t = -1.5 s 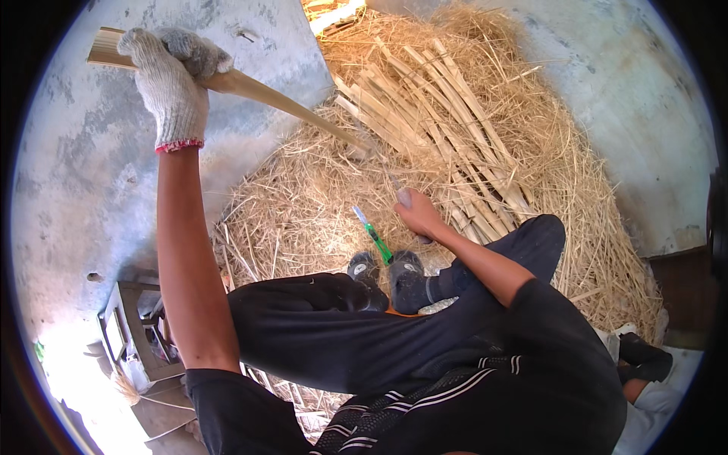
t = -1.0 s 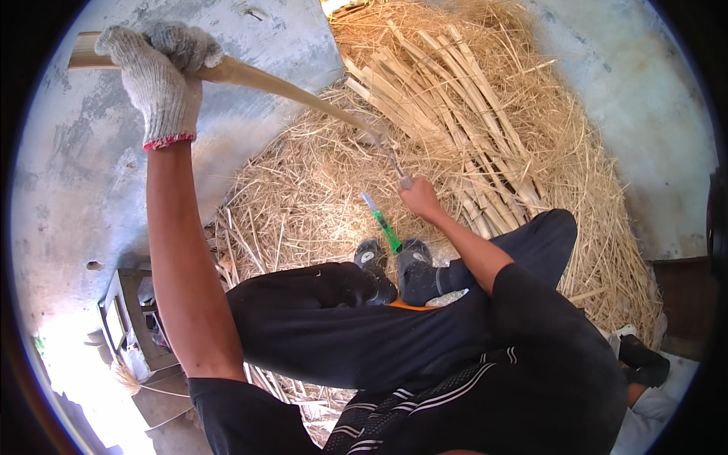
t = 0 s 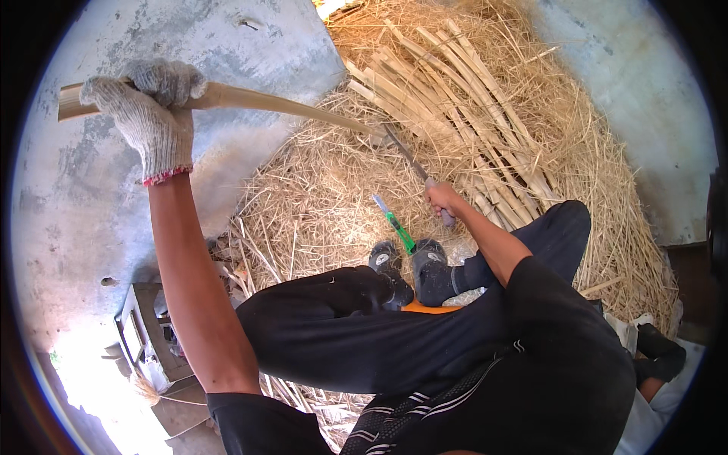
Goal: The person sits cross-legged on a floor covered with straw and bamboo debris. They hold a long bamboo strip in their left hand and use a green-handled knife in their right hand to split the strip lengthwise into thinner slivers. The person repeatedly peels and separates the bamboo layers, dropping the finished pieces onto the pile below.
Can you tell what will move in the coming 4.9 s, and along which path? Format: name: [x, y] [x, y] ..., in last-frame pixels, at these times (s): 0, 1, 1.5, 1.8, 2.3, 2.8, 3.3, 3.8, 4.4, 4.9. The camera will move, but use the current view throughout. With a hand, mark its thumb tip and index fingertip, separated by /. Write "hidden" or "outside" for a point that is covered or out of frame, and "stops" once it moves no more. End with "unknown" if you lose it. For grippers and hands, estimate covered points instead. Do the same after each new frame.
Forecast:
long bamboo strip: [262, 101] [280, 87] [271, 98] [270, 93] [265, 96] [260, 98] [260, 106] [271, 99] [269, 103] [276, 105]
machete with wooden handle: [417, 168] [399, 155] [379, 127] [394, 145] [401, 150] [407, 159] [401, 157] [400, 150] [394, 135] [393, 136]
left hand: [84, 89]/[143, 92] [182, 19]/[166, 47] [153, 43]/[152, 72] [159, 37]/[153, 68] [153, 46]/[149, 75] [149, 58]/[148, 78] [151, 99]/[138, 91] [157, 78]/[153, 75] [150, 83]/[157, 71] [153, 105]/[158, 90]
right hand: [426, 195]/[431, 198] [408, 167]/[413, 192] [398, 152]/[407, 183] [403, 160]/[417, 187] [410, 161]/[420, 189] [418, 175]/[427, 199] [404, 167]/[419, 194] [402, 157]/[417, 186] [412, 163]/[425, 187] [411, 157]/[421, 187]

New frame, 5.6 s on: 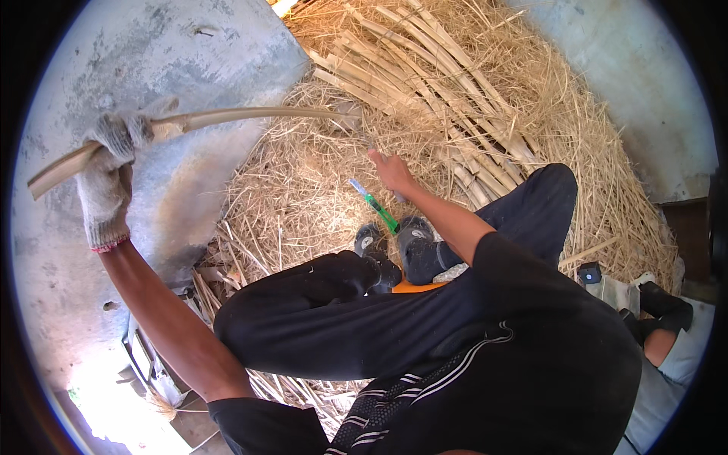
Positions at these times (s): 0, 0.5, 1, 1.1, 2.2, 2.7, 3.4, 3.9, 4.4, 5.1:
long bamboo strip: [233, 114] [236, 119] [231, 119] [232, 123] [225, 135] [217, 144] [201, 124] [178, 127] [152, 188] [205, 169]
machete with wooden handle: [371, 143] [374, 139] [347, 125] [348, 124] [362, 130] [361, 129] [372, 160] stops
green-handled knife: [377, 206] [377, 206] [377, 206] [377, 206] [377, 206] [377, 206] [377, 206] [365, 208] [312, 173] [196, 222]
left hand: [117, 142]/[114, 133] [119, 150]/[113, 147] [115, 149]/[111, 144] [115, 154]/[110, 150] [116, 171]/[108, 187] [104, 176]/[104, 195] [114, 122]/[110, 109] [78, 125]/[103, 104] unknown
right hand: [374, 154]/[389, 173] [374, 148]/[385, 171] [359, 148]/[367, 174] [357, 149]/[367, 175] [371, 151]/[380, 175] [368, 152]/[380, 173] [382, 215]/[385, 205] [380, 220]/[386, 208] [344, 177]/[339, 184] [247, 219]/[258, 204]

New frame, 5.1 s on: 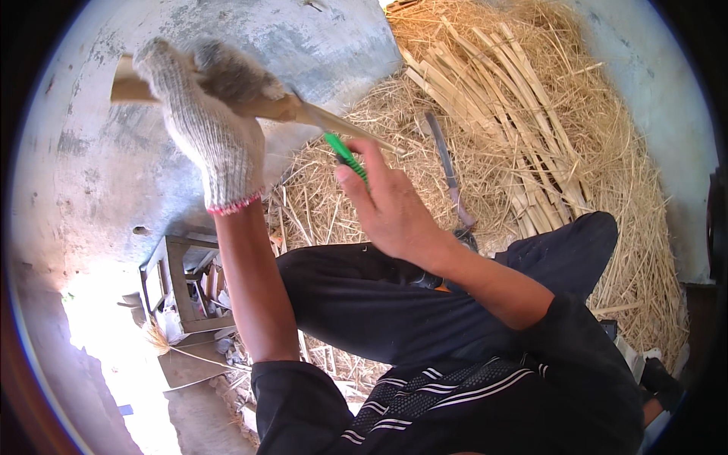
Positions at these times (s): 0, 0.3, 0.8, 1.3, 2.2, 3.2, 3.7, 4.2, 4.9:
long bamboo strip: [318, 117] [312, 147] [321, 177] [327, 179] [335, 176] [318, 172] [348, 178] [382, 162] [333, 181]
green-handled knife: [338, 146] [325, 174] [363, 179] [357, 186] [384, 180] [429, 176] [467, 279] [451, 326] [403, 274]
left hand: [159, 67]/[188, 57] [139, 134]/[208, 156] [153, 277]/[233, 238] [160, 240]/[235, 241] [165, 227]/[235, 228] [157, 228]/[218, 227] [165, 199]/[235, 192] [207, 124]/[268, 149] [182, 169]/[226, 176]
right hand: [346, 172]/[356, 165] [328, 191]/[342, 192] [355, 200]/[365, 196] [360, 200]/[366, 198] [375, 192]/[381, 191] [428, 181]/[435, 188] [452, 304]/[458, 297] [455, 335]/[451, 328] [393, 296]/[406, 289]

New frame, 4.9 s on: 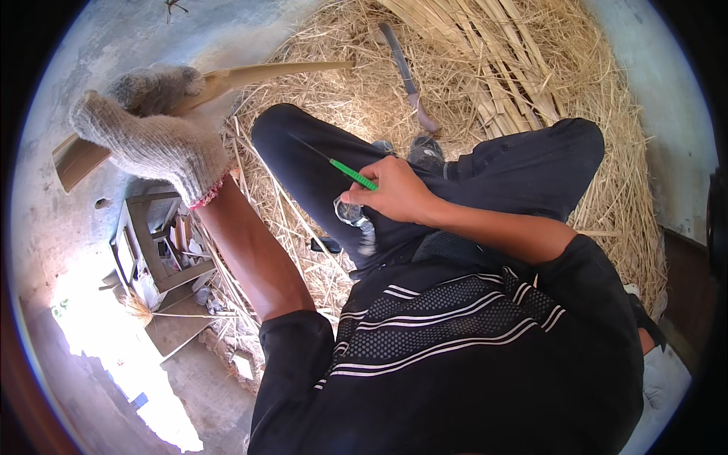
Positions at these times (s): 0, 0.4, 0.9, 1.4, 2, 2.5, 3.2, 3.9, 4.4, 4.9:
long bamboo strip: [250, 74] [249, 77] [255, 74] [248, 71] [205, 79] [265, 72] [270, 72] [271, 77] [274, 73] [285, 70]
green-handled knife: [345, 169] [348, 176] [350, 182] [352, 110] [296, 90] [305, 110] [307, 107] [322, 106] [334, 106] [354, 96]
left hand: [90, 102]/[139, 98] [93, 107]/[141, 101] [94, 107]/[155, 97] [86, 139]/[162, 113] unknown
right hand: [348, 205]/[362, 198] [352, 201]/[362, 194] [358, 204]/[366, 194] [345, 132]/[350, 123] [304, 98]/[308, 101] [324, 129]/[329, 122] [314, 131]/[325, 124] [328, 124]/[338, 115] [337, 121]/[345, 114] [360, 107]/[360, 97]

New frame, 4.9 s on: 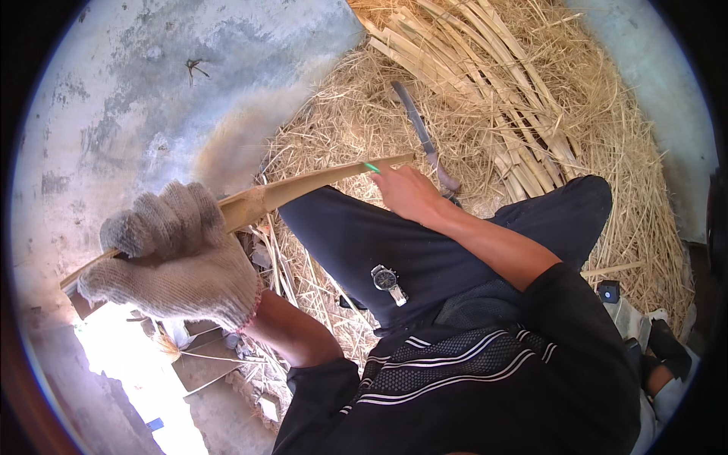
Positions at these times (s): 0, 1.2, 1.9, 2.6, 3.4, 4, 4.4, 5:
long bamboo strip: [293, 188] [297, 186] [286, 200] [301, 217] [329, 192] [305, 200] [314, 209] [311, 206]
green-handled knife: [372, 167] [390, 171] [430, 167] [376, 193] [438, 177] [377, 183] [443, 174] [400, 175]
left hand: [82, 298]/[159, 266] [94, 314]/[151, 275] [105, 313]/[160, 293] [125, 363]/[194, 322] [104, 348]/[182, 304] [110, 310]/[172, 285] [117, 352]/[185, 308] [122, 345]/[188, 322]
right hand: [378, 179]/[378, 167] [393, 184]/[403, 180] [430, 176]/[441, 182] [384, 204]/[394, 198] [437, 185]/[440, 181] [382, 193]/[391, 189] [447, 180]/[449, 178] [400, 184]/[411, 184]

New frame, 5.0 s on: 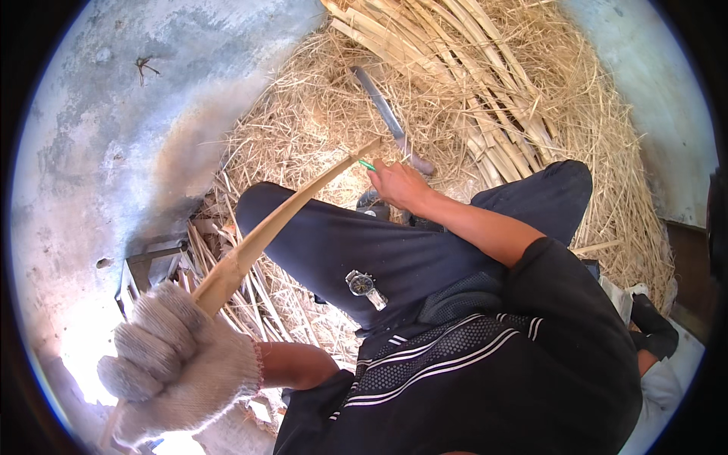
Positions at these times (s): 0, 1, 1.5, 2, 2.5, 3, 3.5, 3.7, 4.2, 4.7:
long bamboo strip: [271, 225] [277, 240] [278, 220] [266, 223] [256, 218] [250, 223] [267, 235] stops
green-handled knife: [367, 165] [365, 150] [378, 158] [374, 154] [405, 156] [364, 157] [376, 148] [383, 144] [378, 147] [389, 132]
left hand: [109, 423]/[162, 382] [131, 436]/[166, 382] [124, 441]/[162, 382] [114, 424]/[154, 378] [96, 395]/[137, 363] [101, 379]/[142, 355] [109, 417]/[156, 374] [113, 411]/[157, 369] [114, 433]/[167, 390] [119, 439]/[160, 380]
right hand: [368, 174]/[380, 174] [373, 158]/[376, 160] [385, 165]/[392, 161] [381, 162]/[385, 154] [412, 162]/[414, 159] [375, 166]/[379, 161] [381, 159]/[383, 157] [387, 152]/[391, 152] [398, 147]/[399, 139] [379, 143]/[391, 144]

